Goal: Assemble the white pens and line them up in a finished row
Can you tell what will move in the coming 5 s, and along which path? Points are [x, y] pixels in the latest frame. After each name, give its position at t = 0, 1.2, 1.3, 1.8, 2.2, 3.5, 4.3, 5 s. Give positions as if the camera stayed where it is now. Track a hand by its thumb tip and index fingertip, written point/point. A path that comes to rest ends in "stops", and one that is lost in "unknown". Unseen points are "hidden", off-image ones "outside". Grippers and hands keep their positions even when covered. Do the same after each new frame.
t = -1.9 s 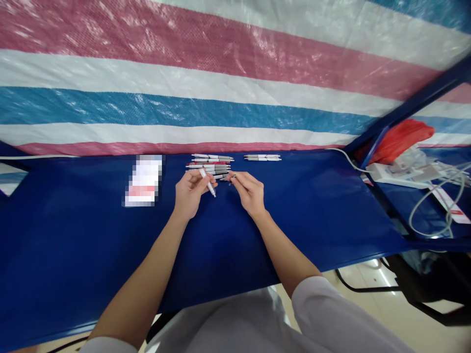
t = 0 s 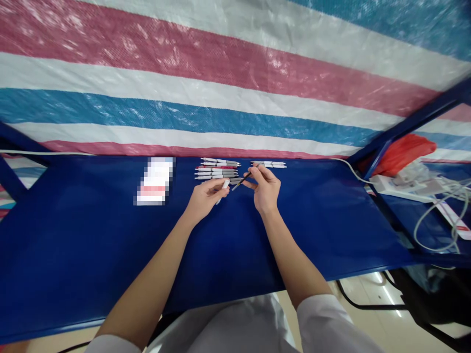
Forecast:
white pen barrel: [222, 190] [223, 194] [223, 194] [224, 189] [217, 190] [216, 188] [219, 194] [217, 201]
thin dark ink refill: [241, 180] [231, 179] [231, 178] [231, 178] [224, 172] [222, 168] [227, 175] [232, 186]
grey pen grip with tip: [234, 181] hidden hidden hidden [232, 179] [232, 181] [242, 173] [252, 171]
left hand: [230, 189]/[229, 181] [231, 191]/[231, 186] [231, 190]/[231, 185] [228, 190]/[230, 184] [224, 185]/[225, 185] [222, 183]/[223, 179] [227, 188]/[227, 186] [226, 198]/[229, 197]
right hand: [252, 167]/[252, 165] [234, 172]/[233, 172] [234, 172]/[234, 171] [233, 172]/[233, 171] [238, 180]/[236, 173] [236, 185]/[228, 175] [240, 175]/[243, 167] [252, 170]/[254, 167]

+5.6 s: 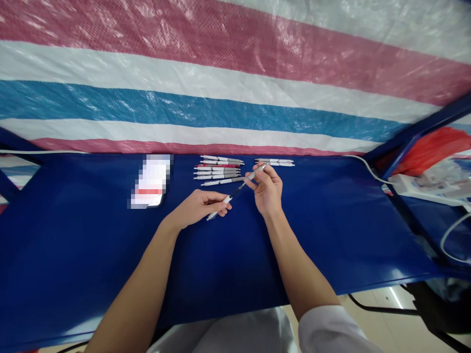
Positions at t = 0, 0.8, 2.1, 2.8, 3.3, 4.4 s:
white pen barrel: [219, 208] [220, 204] [227, 195] [228, 195] [230, 195] [233, 197]
grey pen grip with tip: [255, 173] [235, 183] [240, 183] [240, 183] [242, 185] [243, 187]
left hand: [230, 205]/[232, 204] [229, 199]/[232, 197] [231, 198]/[234, 195] [232, 197]/[235, 194] [233, 198]/[237, 191] [235, 200]/[239, 196]
right hand: [255, 170]/[257, 165] [235, 181]/[239, 178] [238, 178]/[248, 180] [243, 176]/[243, 173] [245, 175]/[250, 182] [246, 177]/[254, 184]

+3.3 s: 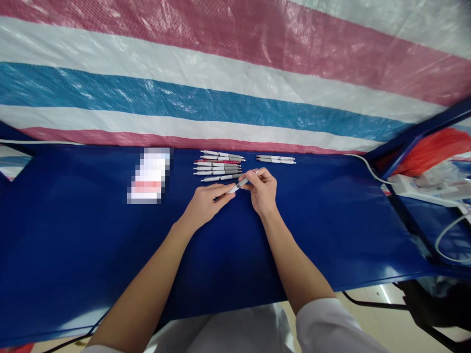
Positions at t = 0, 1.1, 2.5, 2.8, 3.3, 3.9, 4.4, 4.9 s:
white pen barrel: [231, 191] [233, 193] [229, 202] [229, 203] [229, 202] [227, 200] [233, 192] [228, 201]
left hand: [233, 194]/[238, 187] [236, 197]/[239, 192] [238, 199]/[239, 201] [238, 198]/[240, 200] [238, 199]/[239, 199] [237, 196]/[240, 194] [237, 194]/[239, 194] [239, 196]/[240, 201]

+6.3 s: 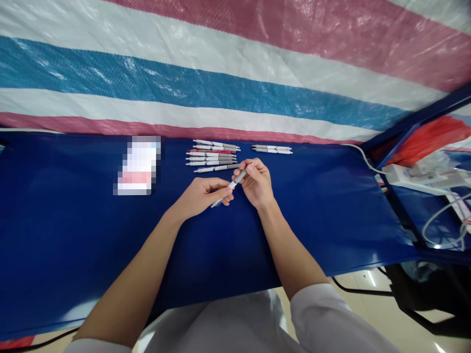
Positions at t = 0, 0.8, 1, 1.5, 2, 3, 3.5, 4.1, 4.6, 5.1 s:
white pen barrel: [224, 194] [222, 193] [226, 190] [223, 194] [227, 185] [227, 184] [222, 192] [226, 187] [224, 187] [228, 179]
left hand: [232, 190]/[233, 193] [233, 187]/[235, 195] [231, 189]/[233, 192] [232, 188]/[234, 192] [233, 188]/[232, 188] [233, 186]/[232, 187] [231, 185]/[234, 191] [230, 186]/[233, 190] [230, 183]/[233, 190] [229, 183]/[231, 180]

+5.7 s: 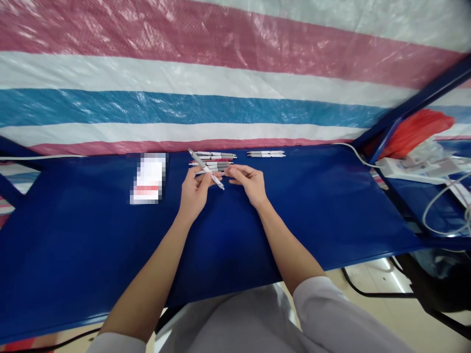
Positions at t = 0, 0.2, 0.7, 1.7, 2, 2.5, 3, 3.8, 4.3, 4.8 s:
white pen barrel: [214, 178] [208, 172] [210, 174] [256, 166] [259, 172] [256, 171] [251, 171] [253, 176] stops
grey pen grip with tip: [197, 159] [181, 160] [182, 168] [240, 176] [246, 184] [239, 176] [235, 175] stops
left hand: [212, 171]/[207, 168] [205, 167]/[198, 168] [200, 165]/[197, 165] [232, 190]/[237, 189] [238, 201]/[240, 190] [228, 208]/[231, 193] stops
right hand: [231, 170]/[229, 167] [224, 178]/[223, 173] [224, 180]/[224, 176] [269, 156]/[267, 154] [272, 158]/[273, 154] [273, 164]/[273, 165] [274, 161]/[270, 167] [277, 167]/[272, 175] [273, 167]/[270, 174] [272, 167]/[269, 174]

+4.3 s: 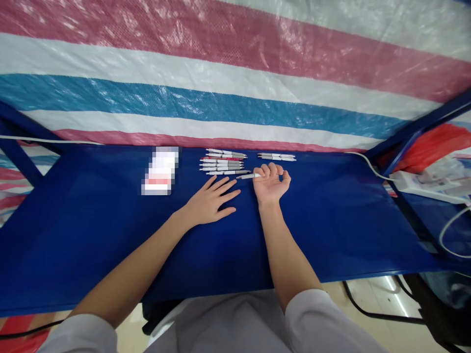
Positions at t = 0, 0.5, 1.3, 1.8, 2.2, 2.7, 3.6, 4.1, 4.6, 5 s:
left hand: [235, 209]/[240, 192] [234, 209]/[240, 191] [235, 208]/[240, 192] [234, 209]/[240, 191] [235, 208]/[240, 192] [234, 209]/[240, 192] [234, 209]/[241, 192] [234, 207]/[240, 192] [235, 185]/[241, 174] [238, 185]/[241, 183]

